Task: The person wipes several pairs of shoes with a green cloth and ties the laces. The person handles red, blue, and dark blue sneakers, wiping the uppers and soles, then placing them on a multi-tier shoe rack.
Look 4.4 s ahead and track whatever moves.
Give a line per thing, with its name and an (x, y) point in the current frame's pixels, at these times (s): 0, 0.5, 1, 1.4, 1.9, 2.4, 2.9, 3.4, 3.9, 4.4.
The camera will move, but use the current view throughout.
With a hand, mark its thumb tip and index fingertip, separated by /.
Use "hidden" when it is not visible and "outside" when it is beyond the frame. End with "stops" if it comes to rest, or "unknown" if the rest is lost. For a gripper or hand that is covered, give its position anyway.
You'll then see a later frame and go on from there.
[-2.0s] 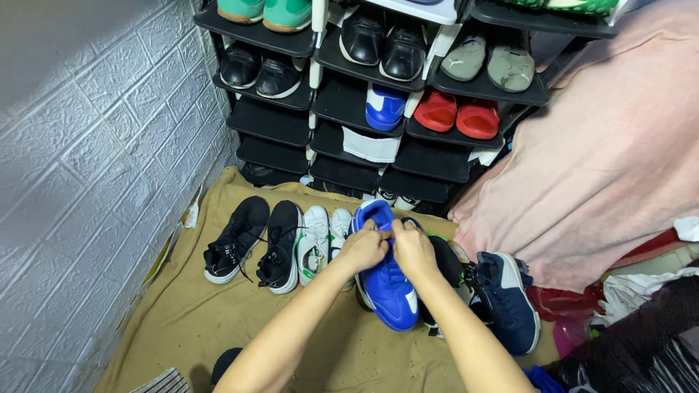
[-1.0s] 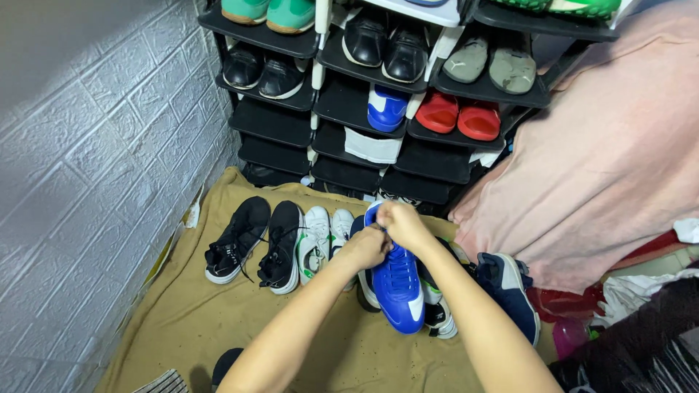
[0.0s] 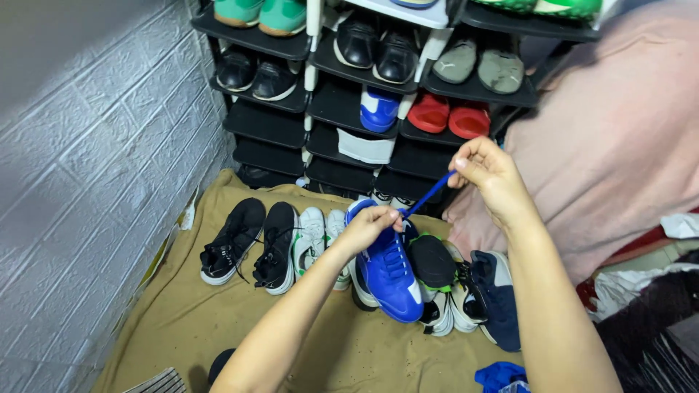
left hand: (395, 213)/(399, 226) (422, 273)/(425, 278) (412, 235)/(422, 237) (417, 242)/(419, 257) (395, 223)/(393, 218) (341, 194)/(342, 201) (369, 241)/(368, 228) (383, 230)/(387, 237) (393, 231)/(395, 228) (390, 231)/(391, 229)
right hand: (456, 161)/(457, 162) (459, 167)/(459, 164) (424, 273)/(424, 275) (421, 242)/(416, 231) (432, 244)/(435, 245) (438, 256)/(433, 259) (415, 237)/(412, 241) (410, 232)/(406, 230) (402, 234)/(397, 225) (397, 236)/(394, 225)

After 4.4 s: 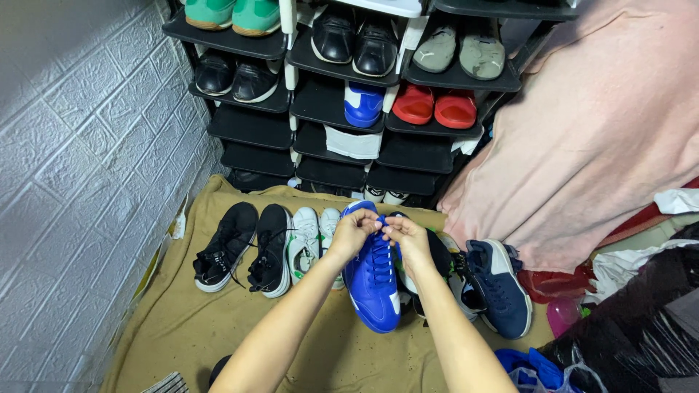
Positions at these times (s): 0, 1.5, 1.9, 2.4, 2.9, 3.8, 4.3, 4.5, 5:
royal blue and white sneaker: (372, 271) (372, 271) (371, 267) (370, 273) (371, 256) (374, 173) (371, 205) (378, 199) (378, 215)
green and black cloth: (439, 255) (439, 255) (439, 255) (439, 255) (424, 245) hidden (418, 159) hidden hidden
left hand: (379, 224)/(379, 222) (373, 221)/(373, 224) (339, 224)/(349, 224) (345, 246)/(342, 239) (356, 221)/(354, 217) (332, 187)/(373, 196) (398, 227)/(402, 204) (396, 238)/(400, 214) (397, 245)/(404, 218)
right hand: (386, 229)/(383, 218) (379, 233)/(382, 234) (394, 240)/(393, 241) (382, 238)/(380, 244) (421, 274)/(432, 247) (364, 242)/(373, 207) (415, 169)/(425, 157) (371, 225)/(365, 199) (376, 228)/(365, 209)

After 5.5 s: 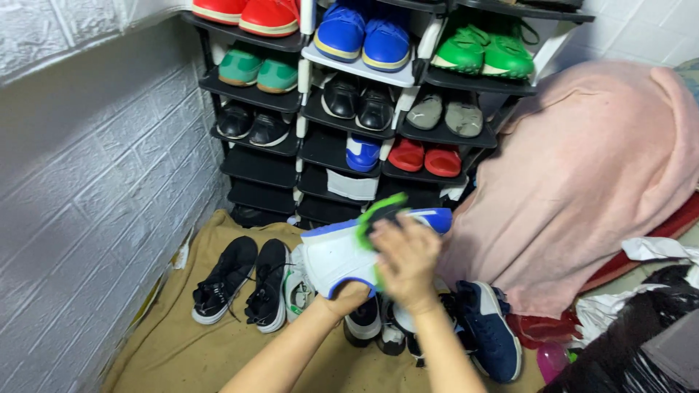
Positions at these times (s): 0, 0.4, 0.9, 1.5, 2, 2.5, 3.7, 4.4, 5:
royal blue and white sneaker: (358, 251) (361, 226) (353, 210) (348, 201) (341, 213) (350, 213) (363, 237) (368, 273) (369, 254)
green and black cloth: (382, 222) (394, 204) (387, 220) (383, 255) (399, 258) (375, 236) (468, 215) (346, 215) (412, 234)
left hand: (380, 273)/(387, 246) (364, 243)/(367, 240) (310, 212)/(343, 207) (316, 220)/(344, 214) (311, 223)/(341, 216) (319, 230)/(348, 222) (377, 261)/(380, 249) (373, 283)/(373, 282) (363, 243)/(358, 243)
right hand: (378, 255)/(374, 235) (381, 235)/(393, 205) (381, 251)/(386, 226) (352, 277)/(371, 256) (402, 260)/(381, 239) (373, 256)/(390, 231) (452, 236)/(468, 225) (350, 240)/(350, 220) (411, 252)/(418, 229)

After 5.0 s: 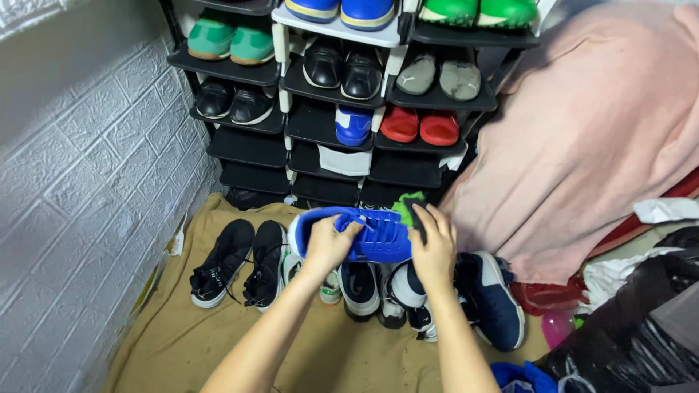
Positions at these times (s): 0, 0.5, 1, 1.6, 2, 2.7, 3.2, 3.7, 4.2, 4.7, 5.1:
royal blue and white sneaker: (366, 235) (335, 183) (323, 148) (318, 127) (309, 128) stops
green and black cloth: (413, 212) (378, 211) (333, 169) (326, 139) (356, 203) (395, 266) (395, 274) (389, 274) (406, 254) (405, 272) (405, 272)
navy sneaker with white swoosh: (359, 284) (359, 284) (359, 284) (359, 284) (359, 284) (345, 273) (326, 269) (326, 268) (326, 291) (337, 284) (331, 294)
left hand: (360, 224)/(355, 224) (327, 159)/(315, 137) (256, 166)/(251, 148) (276, 170)/(276, 161) (299, 209)/(301, 201) (336, 284)/(334, 270) (288, 262)/(289, 255) (307, 274)/(302, 263) (317, 275)/(321, 252) (326, 295)/(326, 275) (315, 310)/(321, 272)
right hand: (412, 231)/(419, 207) (362, 219)/(370, 205) (337, 161)/(345, 160) (325, 146)/(349, 141) (364, 207)/(370, 201) (394, 279)/(397, 257) (392, 281)/(395, 260) (394, 285)/(393, 262) (406, 266)/(413, 249) (358, 274)/(358, 259) (341, 289)/(344, 274)

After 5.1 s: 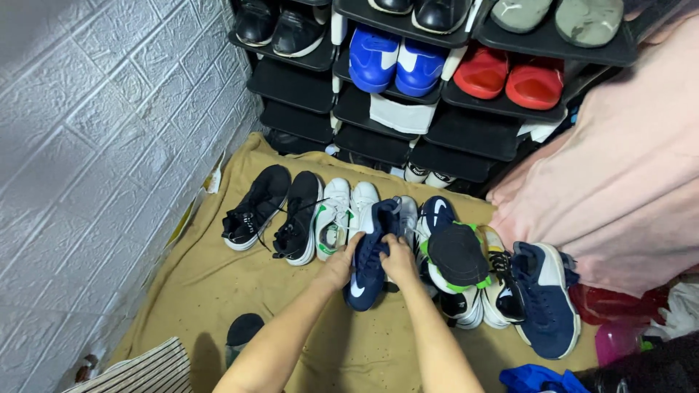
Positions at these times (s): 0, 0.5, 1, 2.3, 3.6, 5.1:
left hand: (351, 270)/(363, 232) (357, 253)/(364, 240) (353, 223)/(356, 232) (307, 224)/(309, 236) (352, 223)/(358, 232) (377, 229)/(384, 233)
right hand: (381, 252)/(387, 238) (400, 249)/(392, 243) (424, 241)/(416, 231) (419, 292)/(422, 291) (430, 246)/(421, 239) (411, 252)/(403, 245)

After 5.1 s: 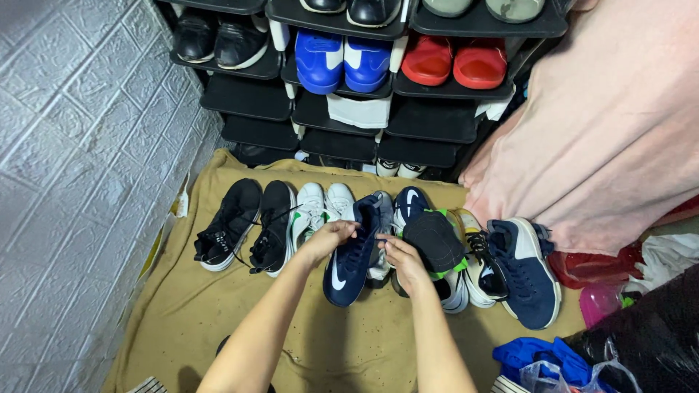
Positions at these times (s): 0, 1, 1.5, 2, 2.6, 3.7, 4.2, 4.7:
green and black cloth: (435, 241) (435, 241) (435, 241) (435, 241) (435, 241) (430, 235) (423, 235) (369, 221)
navy sneaker with white swoosh: (352, 255) (351, 264) (352, 263) (350, 262) (347, 259) (339, 263) (338, 266) (337, 185)
left hand: (351, 226)/(358, 229) (368, 232)/(370, 232) (375, 234)/(372, 228) (368, 234)/(357, 247) (345, 223)/(348, 220) (344, 234)/(347, 227) (348, 247)/(339, 229) (327, 187)/(330, 181)
right hand: (386, 243)/(379, 238) (375, 240)/(374, 228) (371, 246)/(380, 233) (372, 246)/(373, 243) (387, 250)/(390, 251) (417, 259)/(422, 232) (430, 226)/(437, 218) (369, 236)/(374, 215)

